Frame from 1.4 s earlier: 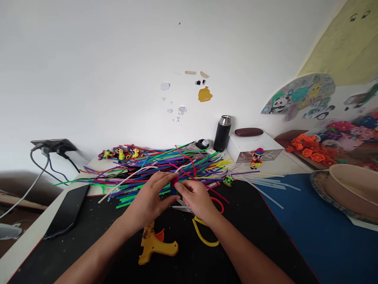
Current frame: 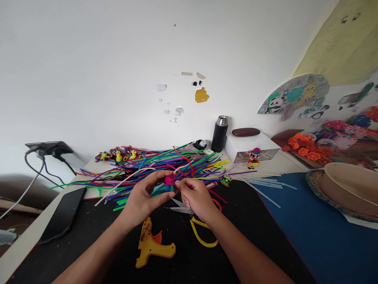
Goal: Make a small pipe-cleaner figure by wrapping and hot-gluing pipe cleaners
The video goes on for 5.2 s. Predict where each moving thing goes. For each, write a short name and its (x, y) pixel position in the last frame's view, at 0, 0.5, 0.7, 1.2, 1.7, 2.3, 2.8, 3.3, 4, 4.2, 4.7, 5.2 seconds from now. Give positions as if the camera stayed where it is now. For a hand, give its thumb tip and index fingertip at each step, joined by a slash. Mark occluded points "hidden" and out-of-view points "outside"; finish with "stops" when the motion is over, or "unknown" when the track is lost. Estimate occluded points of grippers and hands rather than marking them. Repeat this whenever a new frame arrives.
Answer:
right hand: (175, 179)/(180, 193) (176, 182)/(175, 197) (178, 181)/(170, 196) (174, 182)/(180, 198) (173, 184)/(178, 199) (174, 181)/(182, 198) (171, 184)/(178, 198) (174, 180)/(178, 192) (177, 178)/(179, 190) (177, 178)/(179, 190) (176, 179)/(180, 191) (176, 181)/(173, 197)

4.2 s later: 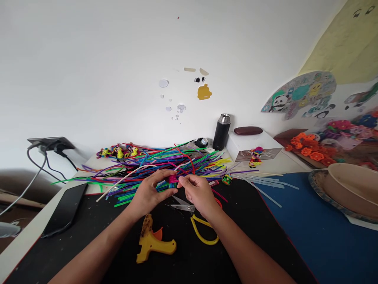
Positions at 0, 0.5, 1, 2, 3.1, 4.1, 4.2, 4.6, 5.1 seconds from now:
left hand: (177, 189)/(177, 175) (176, 188)/(174, 172) (177, 193)/(175, 172) (177, 191)/(176, 173) (178, 193)/(178, 175) (178, 196)/(179, 178) (178, 197)/(180, 179) (178, 196)/(181, 180) (177, 193)/(176, 174)
right hand: (178, 175)/(180, 187) (177, 176)/(181, 189) (178, 178)/(174, 195) (175, 179)/(178, 192) (172, 182)/(179, 196) (175, 181)/(177, 194) stops

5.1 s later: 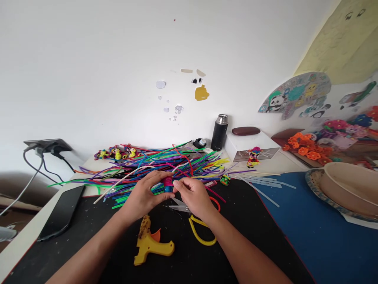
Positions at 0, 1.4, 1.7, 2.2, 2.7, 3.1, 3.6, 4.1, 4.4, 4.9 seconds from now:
left hand: (174, 194)/(174, 175) (170, 185)/(175, 169) (172, 183)/(174, 178) (171, 184)/(172, 177) (169, 181)/(171, 173) (169, 184)/(171, 173) (171, 182)/(175, 169) (171, 184)/(172, 171) (170, 183)/(169, 170) (172, 185)/(172, 173)
right hand: (173, 180)/(174, 193) (174, 179)/(179, 192) (172, 180)/(177, 192) (172, 180)/(176, 193) (174, 179)/(176, 187) (173, 179)/(176, 189) (173, 179)/(179, 194) (171, 181)/(174, 197) (174, 177)/(177, 186) (171, 181)/(175, 185)

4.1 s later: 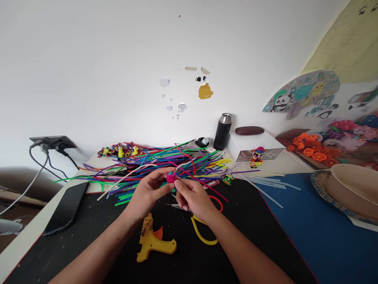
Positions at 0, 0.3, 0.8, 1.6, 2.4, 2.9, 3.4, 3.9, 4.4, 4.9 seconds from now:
left hand: (174, 183)/(175, 170) (173, 181)/(172, 169) (175, 184)/(175, 172) (178, 191)/(178, 168) (181, 191)/(179, 171) (181, 190)/(178, 172) (177, 182)/(177, 174) (179, 184)/(177, 174) (179, 185)/(179, 174) (175, 182)/(173, 172)
right hand: (175, 180)/(177, 196) (177, 176)/(180, 185) (174, 180)/(178, 184) (177, 178)/(182, 184) (177, 178)/(183, 185) (178, 177)/(183, 184) (179, 176)/(184, 183) (177, 178)/(183, 184) (179, 177)/(182, 183) (181, 174)/(185, 181)

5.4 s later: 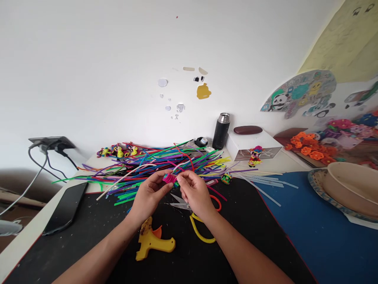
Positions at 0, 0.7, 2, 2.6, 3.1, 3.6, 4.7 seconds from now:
pink, blue and green pipe-cleaner figure: (169, 178) (170, 179) (152, 168) (136, 171) (134, 163) (147, 167) (155, 172)
yellow hot glue gun: (151, 241) (151, 241) (151, 241) (152, 238) (174, 206) (185, 176) (183, 182)
left hand: (174, 182)/(172, 173) (172, 183)/(172, 174) (152, 172)/(154, 159) (130, 175)/(145, 159) (129, 166)/(139, 153) (144, 168)/(150, 157) (155, 175)/(160, 163)
right hand: (177, 174)/(179, 181) (176, 176)/(178, 184) (157, 208)/(159, 209) (157, 256)/(157, 236) (168, 210)/(170, 211) (183, 172)/(176, 181) (179, 179)/(175, 194)

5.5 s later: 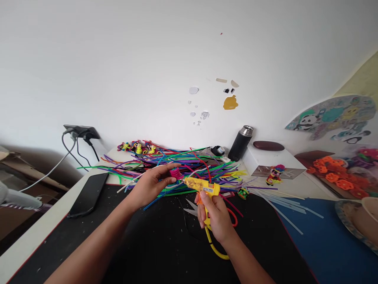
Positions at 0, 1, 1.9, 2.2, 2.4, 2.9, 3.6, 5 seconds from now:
pink, blue and green pipe-cleaner figure: (176, 175) (176, 176) (176, 176) (176, 176) (175, 176) (175, 177) (174, 176) (163, 163)
left hand: (177, 178)/(180, 164) (176, 178)/(182, 165) (175, 178)/(180, 165) (177, 179)/(181, 166) (177, 180)/(182, 167) (177, 180)/(180, 168) (175, 180)/(179, 168) (165, 165)/(167, 154)
right hand: (202, 189)/(195, 205) (200, 192)/(195, 211) (201, 194)/(197, 215) (201, 193)/(196, 213) (201, 193)/(196, 215) (201, 194)/(197, 215) (202, 192)/(201, 220) unknown

